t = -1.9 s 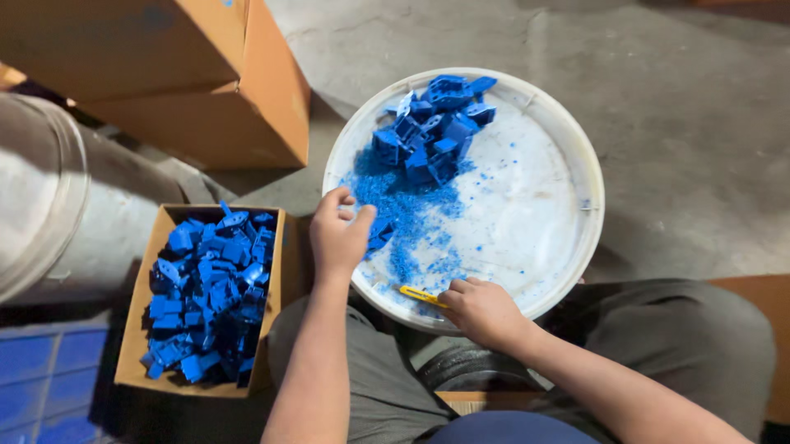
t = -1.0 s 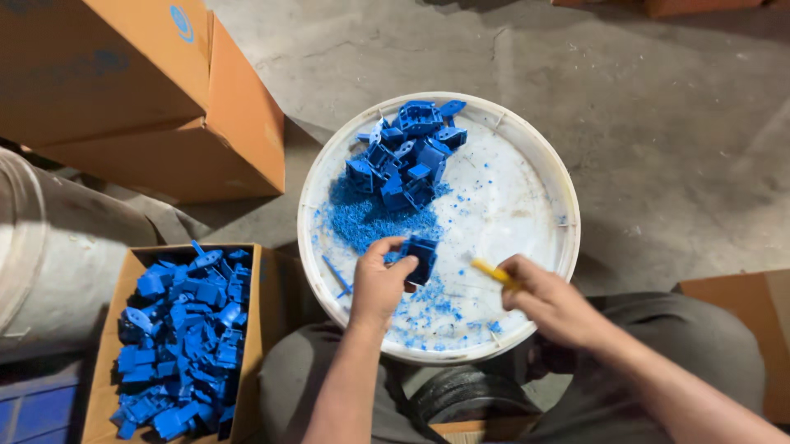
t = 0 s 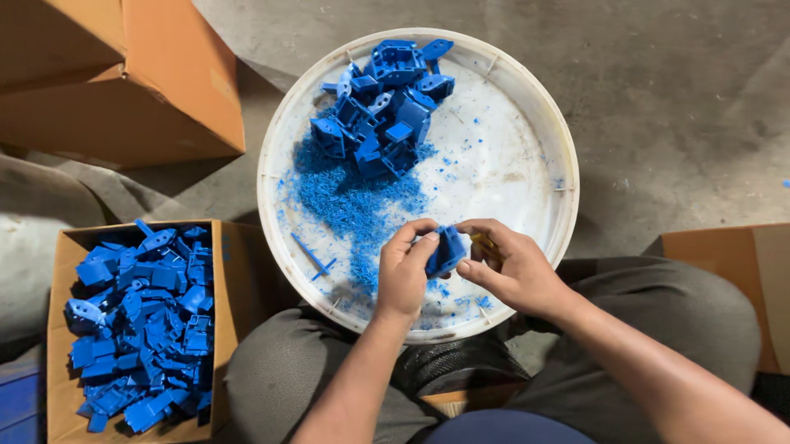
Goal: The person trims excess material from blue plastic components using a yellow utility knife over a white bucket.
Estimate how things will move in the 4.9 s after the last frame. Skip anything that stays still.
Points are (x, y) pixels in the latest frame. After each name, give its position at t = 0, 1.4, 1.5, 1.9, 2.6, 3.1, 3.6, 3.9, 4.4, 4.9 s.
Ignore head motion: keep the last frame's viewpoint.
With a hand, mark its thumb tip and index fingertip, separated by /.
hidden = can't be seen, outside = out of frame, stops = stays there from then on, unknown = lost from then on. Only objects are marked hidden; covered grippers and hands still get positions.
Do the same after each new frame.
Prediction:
yellow utility knife: (481, 247) (480, 252) (480, 252) (478, 257) (469, 273) (469, 274) (469, 281) stops
blue plastic component: (446, 250) (454, 269) (453, 269) (448, 275) (447, 286) (447, 286) (446, 287) (445, 278) stops
left hand: (433, 235)/(442, 227) (441, 233)/(450, 252) (438, 235)/(448, 255) (448, 239)/(450, 244) (459, 241)/(458, 249) (460, 243)/(454, 249) (459, 242)/(453, 247) (455, 235)/(450, 242) stops
right hand: (462, 269)/(459, 234) (450, 297)/(472, 251) (449, 294)/(473, 252) (453, 305)/(471, 257) (447, 326)/(473, 279) (445, 321)/(476, 281) (442, 319)/(480, 288) (440, 310)/(480, 296) (440, 313)/(484, 283) (442, 310)/(481, 288)

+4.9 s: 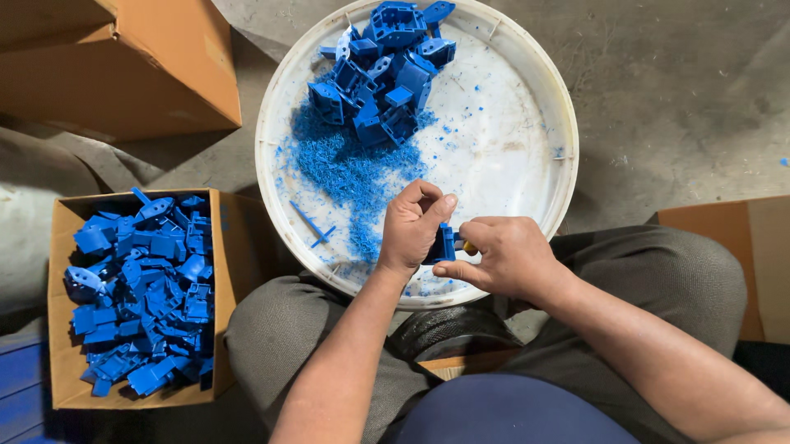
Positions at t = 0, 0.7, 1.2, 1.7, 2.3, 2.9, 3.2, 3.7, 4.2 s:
yellow utility knife: (469, 247) (473, 250) (481, 212) (473, 216) (473, 219) (475, 232) (477, 216) (476, 225) (476, 225)
blue plastic component: (442, 244) (442, 236) (448, 230) (448, 230) (453, 227) (450, 216) (446, 205) stops
left hand: (453, 200)/(446, 207) (442, 192)/(438, 198) (432, 190)/(449, 208) (435, 189)/(447, 211) (442, 188)/(446, 217) (435, 185)/(439, 207) (435, 201)/(440, 206) (441, 217)/(442, 216) (443, 202)/(445, 208)
right hand: (438, 273)/(478, 252) (441, 262)/(479, 252) (449, 258)/(475, 210) (445, 259)/(478, 224) (446, 257)/(477, 225) (450, 243)/(480, 247) (450, 236)/(480, 227) stops

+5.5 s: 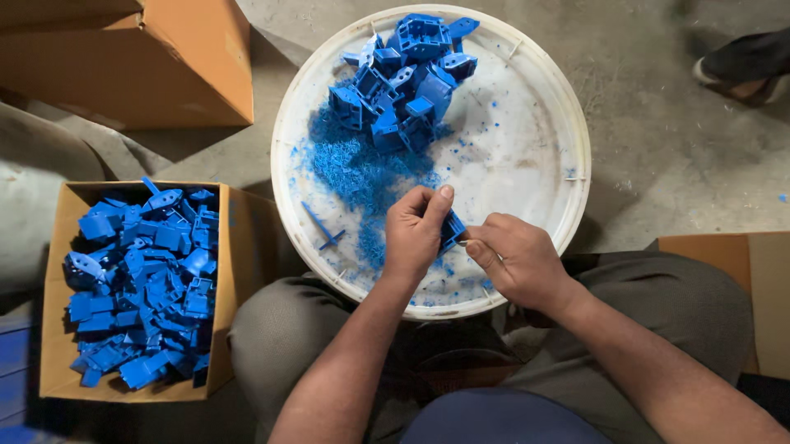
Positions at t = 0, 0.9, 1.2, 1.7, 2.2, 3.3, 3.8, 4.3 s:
yellow utility knife: (497, 255) (495, 254) (499, 232) (505, 197) (490, 220) hidden hidden (508, 257)
blue plastic component: (449, 229) (450, 231) (453, 230) (446, 220) (455, 226) (462, 216) hidden hidden
left hand: (447, 190)/(447, 213) (451, 191)/(448, 214) (452, 191)/(448, 215) (451, 189)/(450, 202) (460, 193)/(454, 213) (463, 185)/(454, 201) (487, 169)/(485, 179) (443, 185)/(445, 191)
right hand: (469, 245)/(465, 240) (465, 247)/(466, 236) (467, 243)/(468, 233) (503, 209)/(493, 191) (457, 264)/(479, 214) (456, 257)/(484, 232) unknown

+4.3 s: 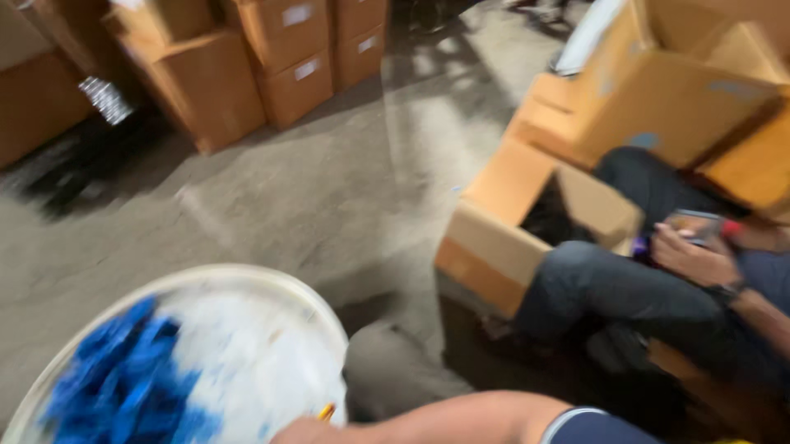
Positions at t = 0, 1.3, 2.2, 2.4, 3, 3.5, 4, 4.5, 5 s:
yellow utility knife: (326, 413) (292, 437) (295, 422) (300, 423) (295, 422) (286, 423) (286, 424) (291, 425) (308, 430)
blue plastic component: hidden outside (268, 440) (265, 440) (261, 440) (273, 438) stops
left hand: (239, 411)/(246, 413) (251, 424)/(262, 437) (229, 442)/(241, 440) outside/(240, 442) outside/(235, 440) (239, 427)/(251, 435) (244, 424)/(254, 436) stops
right hand: outside outside/(300, 436) outside/(310, 428) outside/(315, 426) outside/(306, 427) outside/(284, 426) outside/(286, 426) outside/(296, 424) outside/(323, 424)

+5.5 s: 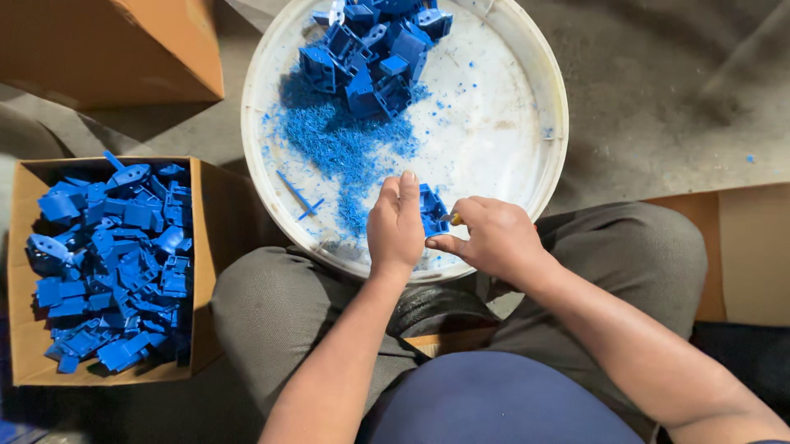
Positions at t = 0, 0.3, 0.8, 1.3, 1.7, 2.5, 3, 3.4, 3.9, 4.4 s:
yellow utility knife: (456, 218) (457, 228) (466, 219) hidden hidden (455, 233) (464, 208) (475, 206) (469, 203) (462, 209)
left hand: (409, 176)/(415, 194) (411, 177)/(416, 193) (407, 180)/(415, 185) (415, 183)/(423, 186) (427, 187)/(427, 192) (412, 178)/(412, 189) (414, 177)/(420, 179) (422, 181)/(405, 197) (425, 188)/(428, 200) (426, 191)/(427, 205)
right hand: (430, 246)/(460, 223) (434, 247)/(465, 232) (443, 240)/(461, 232) (474, 197)/(461, 198) (455, 205)/(460, 200) (438, 249)/(450, 228) (440, 236)/(452, 199) (449, 226)/(447, 200) (446, 246)/(454, 190) (433, 259)/(454, 208)

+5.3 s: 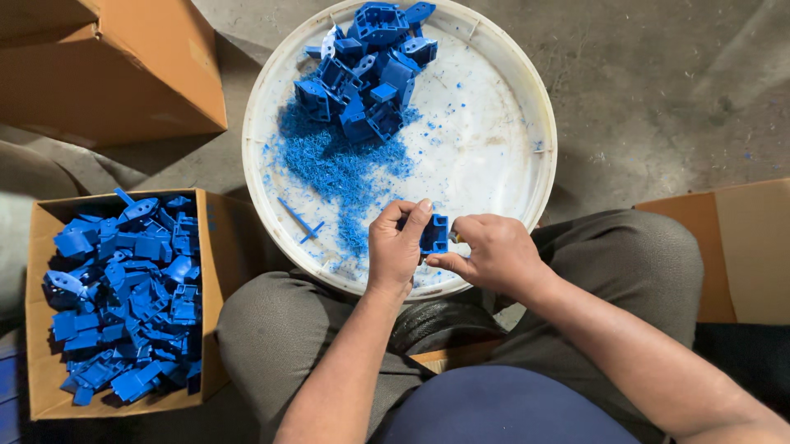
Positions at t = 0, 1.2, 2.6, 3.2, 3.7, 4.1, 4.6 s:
yellow utility knife: (454, 234) hidden (456, 208) (454, 209) (453, 219) (456, 216) (457, 211)
blue plastic component: (433, 234) hidden (431, 221) (434, 218) (436, 216) (427, 210) (438, 210)
right hand: (430, 264)/(462, 241) (442, 197)/(440, 181) (428, 244)/(456, 214) (427, 241)/(457, 210) (430, 237)/(460, 227) (431, 235)/(459, 226) (434, 233)/(461, 213)

